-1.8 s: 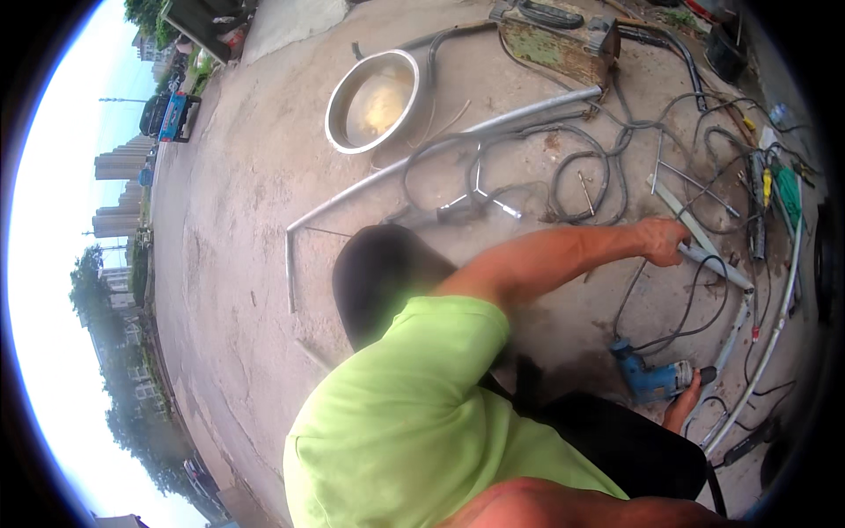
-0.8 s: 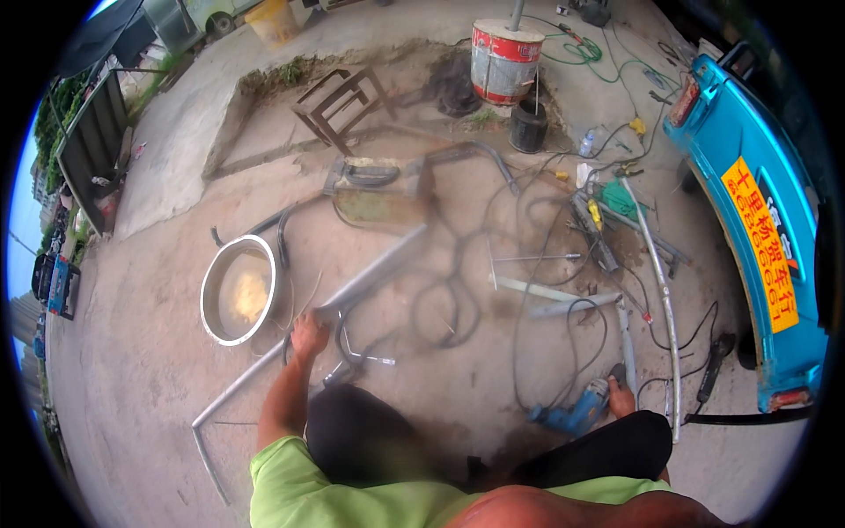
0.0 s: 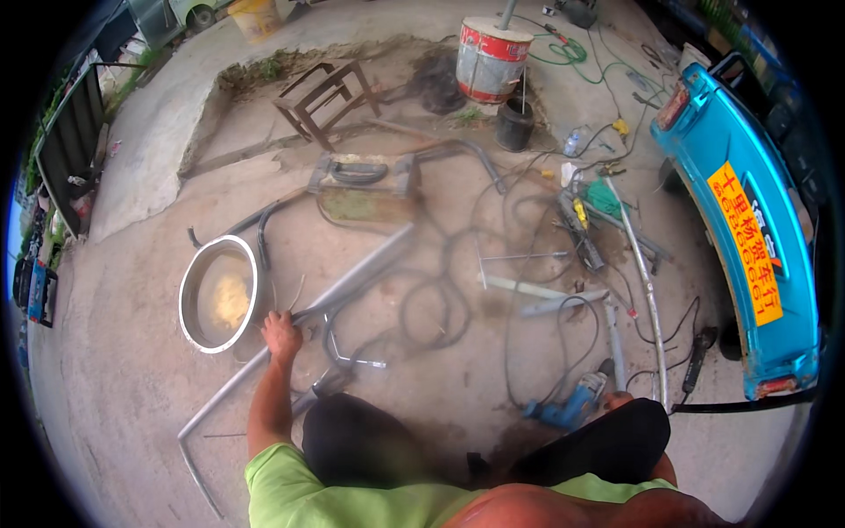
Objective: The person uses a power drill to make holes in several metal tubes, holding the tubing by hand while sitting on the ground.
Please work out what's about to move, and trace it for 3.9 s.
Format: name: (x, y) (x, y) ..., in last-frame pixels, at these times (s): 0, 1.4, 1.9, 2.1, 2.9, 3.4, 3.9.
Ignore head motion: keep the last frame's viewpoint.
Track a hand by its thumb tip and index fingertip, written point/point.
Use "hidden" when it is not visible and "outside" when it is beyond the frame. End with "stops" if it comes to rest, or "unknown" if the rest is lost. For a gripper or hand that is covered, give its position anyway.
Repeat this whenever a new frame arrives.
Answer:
long silver L-shaped metal tube: (291, 330) (281, 329) (283, 327) (275, 340) (305, 359) (314, 353) (335, 371)
thick black welding cable: (330, 301) (313, 302) (321, 305) (314, 314) (358, 342) (352, 309) (318, 276)
left hand: (291, 328)/(289, 319) (284, 328)/(279, 318) (286, 335)/(280, 323) (285, 340)/(280, 331) (300, 378)/(298, 362) (252, 400)/(267, 396) (246, 386)/(258, 395)
right hand: (606, 397)/(609, 401) (619, 403)/(628, 395) (527, 334)/(521, 315) (484, 342)/(477, 324) (431, 311)/(412, 279) (431, 305)/(435, 283) (466, 322)/(472, 305)

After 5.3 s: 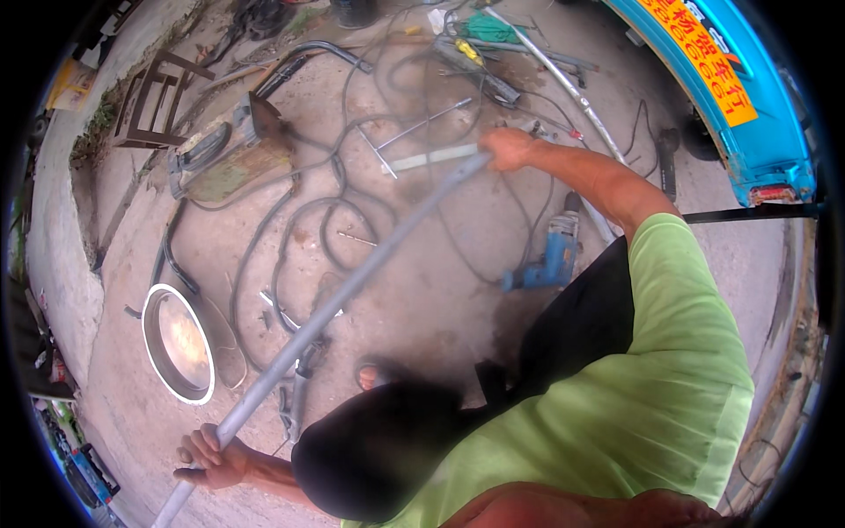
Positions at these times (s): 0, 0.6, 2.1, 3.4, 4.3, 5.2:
long silver L-shaped metal tube: (297, 346) (294, 345) (294, 332) (316, 327) (306, 319) (297, 343)
gray V-shaped jointed metal tube: (537, 128) (538, 127) (535, 126) (628, 100) (630, 94) (610, 101)
left hand: (172, 471)/(189, 461) (173, 459)/(189, 446) (187, 437)/(200, 422) (186, 439)/(199, 434) (183, 408)/(199, 409) (209, 396)/(224, 399)
right hand: (496, 165)/(487, 152) (496, 167)/(488, 152) (488, 173)/(475, 158) (526, 162)/(518, 137) (517, 166)/(510, 138) (490, 183)/(488, 166)

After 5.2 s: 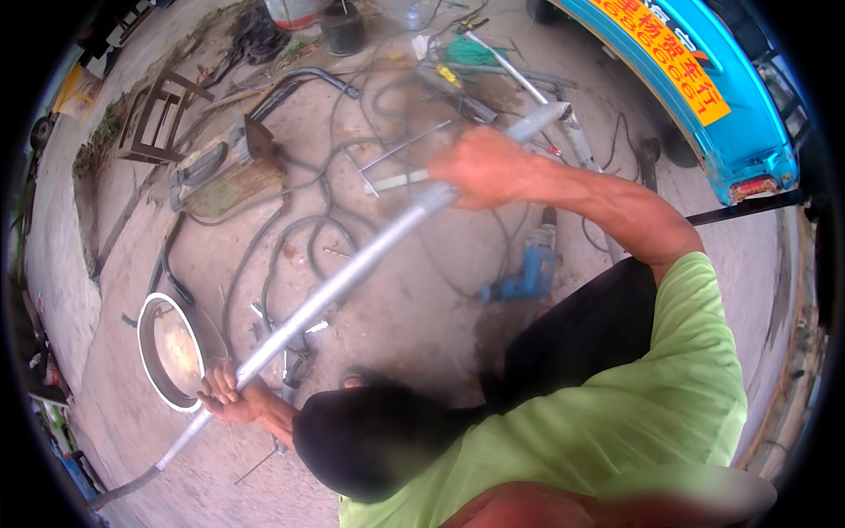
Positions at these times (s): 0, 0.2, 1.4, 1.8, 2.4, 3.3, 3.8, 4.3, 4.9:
long silver L-shaped metal tube: (277, 342) (289, 342) (294, 339) (293, 342) (283, 345) (273, 364) (308, 338) (298, 354) (295, 392)
gray V-shaped jointed metal tube: (565, 108) (581, 103) (589, 109) (597, 107) (576, 104) (572, 130) (576, 144) (576, 155) (579, 156)
left hand: (196, 395)/(210, 399) (192, 413)/(203, 416) (187, 404)/(205, 411) (187, 430)/(202, 428) (192, 414)/(212, 416) (204, 395)/(214, 398) (202, 384)/(214, 387) (190, 410)/(199, 408) (191, 448)/(201, 447)
right hand: (456, 195)/(453, 179) (472, 199)/(466, 183) (482, 191)/(480, 177) (489, 196)/(481, 181) (473, 194)/(463, 181) (493, 206)/(488, 194) (491, 211)/(486, 200) (504, 215)/(501, 205) (510, 209)/(505, 197)

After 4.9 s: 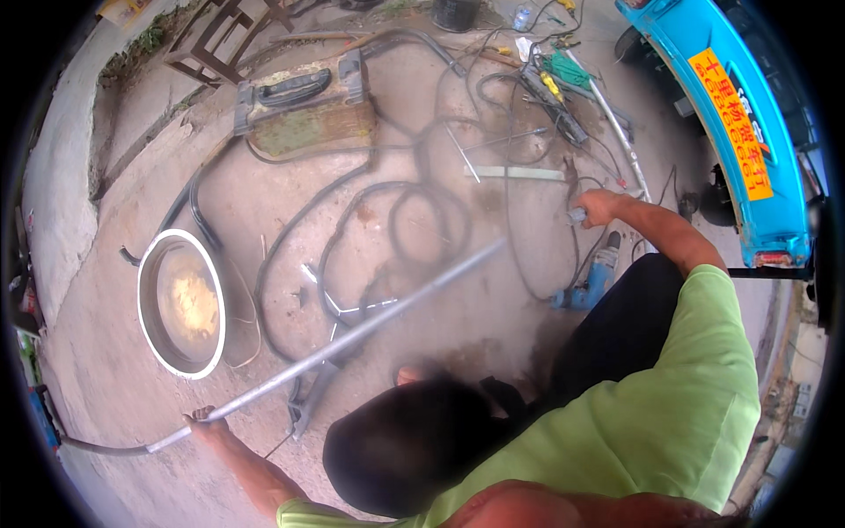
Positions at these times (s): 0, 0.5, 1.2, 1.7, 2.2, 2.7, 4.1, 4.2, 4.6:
long silver L-shaped metal tube: (301, 366) (310, 368) (311, 374) (331, 348) (328, 340) (328, 340) (394, 327) (435, 314) (467, 331)
gray V-shaped jointed metal tube: (639, 194) (606, 191) (601, 190) (608, 192) stops
thin metal drill bit: (427, 230) (427, 230) (427, 230) (427, 230) (425, 231) (498, 220) (605, 249) (602, 248) (624, 243)
left hand: (181, 416)/(195, 417) (190, 419)/(201, 422) (212, 425)/(209, 429) (281, 298)/(275, 284) (413, 246)/(414, 233) (489, 230)/(495, 219) (447, 280)/(441, 256) (485, 278)/(482, 253) (566, 320)/(579, 288)
right hand: (587, 227)/(582, 215) (506, 249)/(489, 232) (471, 264)/(469, 252) (464, 296)/(458, 286) (592, 273)/(583, 263) (580, 263)/(569, 256) (606, 255)/(596, 261) (605, 252)/(594, 256) (628, 252)/(619, 243)

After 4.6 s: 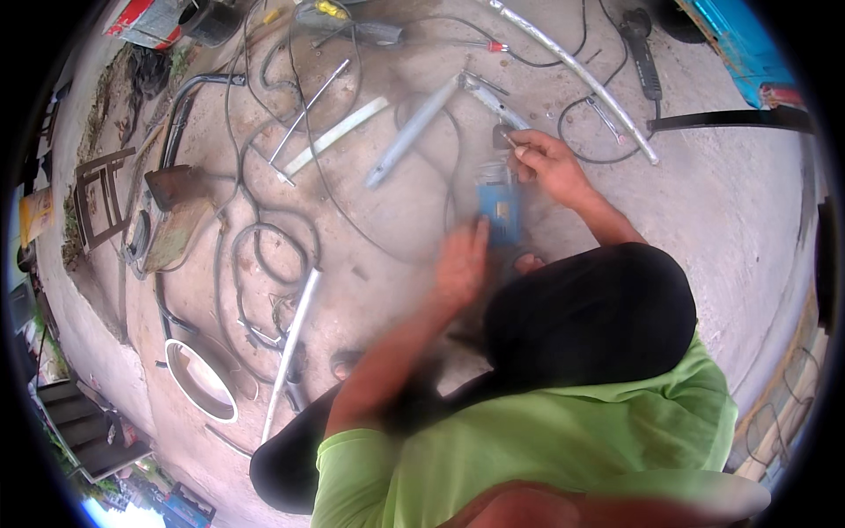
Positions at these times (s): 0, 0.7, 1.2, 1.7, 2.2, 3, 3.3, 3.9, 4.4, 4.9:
blue corded power drill: (498, 209) (497, 198) (489, 223) (477, 231) (442, 239) (421, 275) (419, 280) (410, 279) (426, 260) (415, 264)
thin metal drill bit: (510, 140) (527, 142) hidden hidden hidden hidden hidden hidden hidden hidden
left hand: (486, 259)/(481, 219) (483, 247)/(469, 191) (472, 281)/(480, 241) (457, 223)/(440, 183) (424, 212)/(414, 182) (419, 287)/(413, 242) (418, 285)/(412, 243) (433, 273)/(415, 224) (472, 224)/(462, 191) (447, 224)/(434, 189)
right hand: (519, 150)/(507, 140) (524, 147)/(522, 155) (493, 148)/(483, 158) (482, 200)/(464, 170) (430, 225)/(423, 182) (432, 285)/(412, 245) (417, 284)/(404, 246) (422, 275)/(395, 238) (441, 244)/(421, 217) (427, 233)/(413, 204)

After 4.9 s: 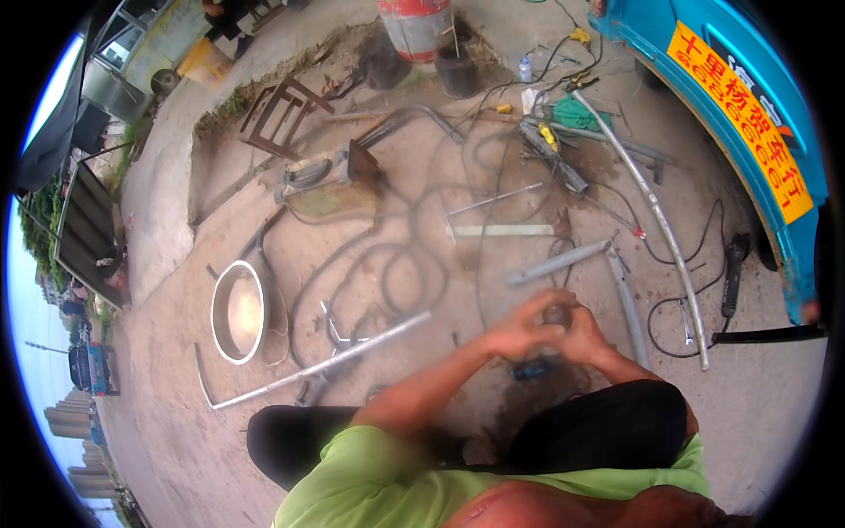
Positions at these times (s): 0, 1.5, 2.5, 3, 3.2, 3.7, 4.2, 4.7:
blue corded power drill: (547, 338) (557, 335) (546, 338) (534, 330) stops
left hand: (566, 331)/(568, 306) (497, 194)/(482, 164) (554, 336)/(552, 307) (536, 334)/(540, 303) (541, 333)/(536, 305) (533, 329)/(535, 304) (530, 328)/(542, 300) (539, 331)/(536, 307)
right hand: (543, 333)/(544, 309) (549, 331)/(555, 317) (533, 338)/(536, 305) (520, 336)/(531, 316) (522, 335)/(530, 317) (524, 341)/(527, 317) (515, 331)/(527, 311) (519, 332)/(531, 318)

